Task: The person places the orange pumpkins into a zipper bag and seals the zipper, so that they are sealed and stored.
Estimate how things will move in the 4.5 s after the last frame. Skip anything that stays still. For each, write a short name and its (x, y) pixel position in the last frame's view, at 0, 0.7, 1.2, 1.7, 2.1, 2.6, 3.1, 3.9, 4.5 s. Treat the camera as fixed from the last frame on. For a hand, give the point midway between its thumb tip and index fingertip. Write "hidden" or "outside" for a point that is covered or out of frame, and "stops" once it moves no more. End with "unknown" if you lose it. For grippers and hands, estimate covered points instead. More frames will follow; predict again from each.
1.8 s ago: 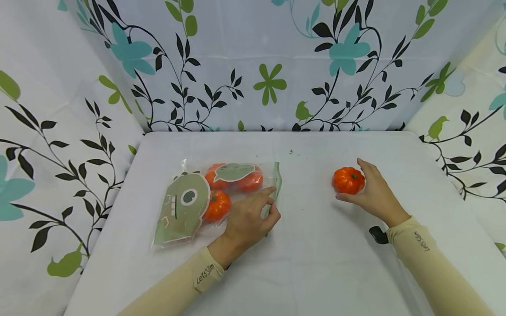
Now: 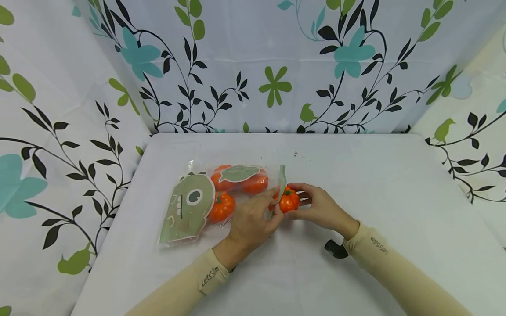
small orange pumpkin: (288, 200) (256, 196) (248, 201) (241, 206) (247, 205) stops
left hand: (272, 206) (270, 209) (271, 208) (271, 209) (273, 210) (281, 210) (286, 225) (283, 235) (283, 229)
right hand: (282, 200) (267, 201) unknown

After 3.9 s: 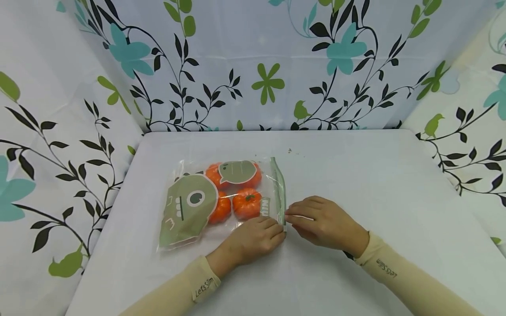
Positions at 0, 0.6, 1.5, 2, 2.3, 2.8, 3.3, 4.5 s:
right hand: (286, 220) (286, 226) (278, 222) (274, 220) (274, 219) (271, 214) (267, 203) unknown

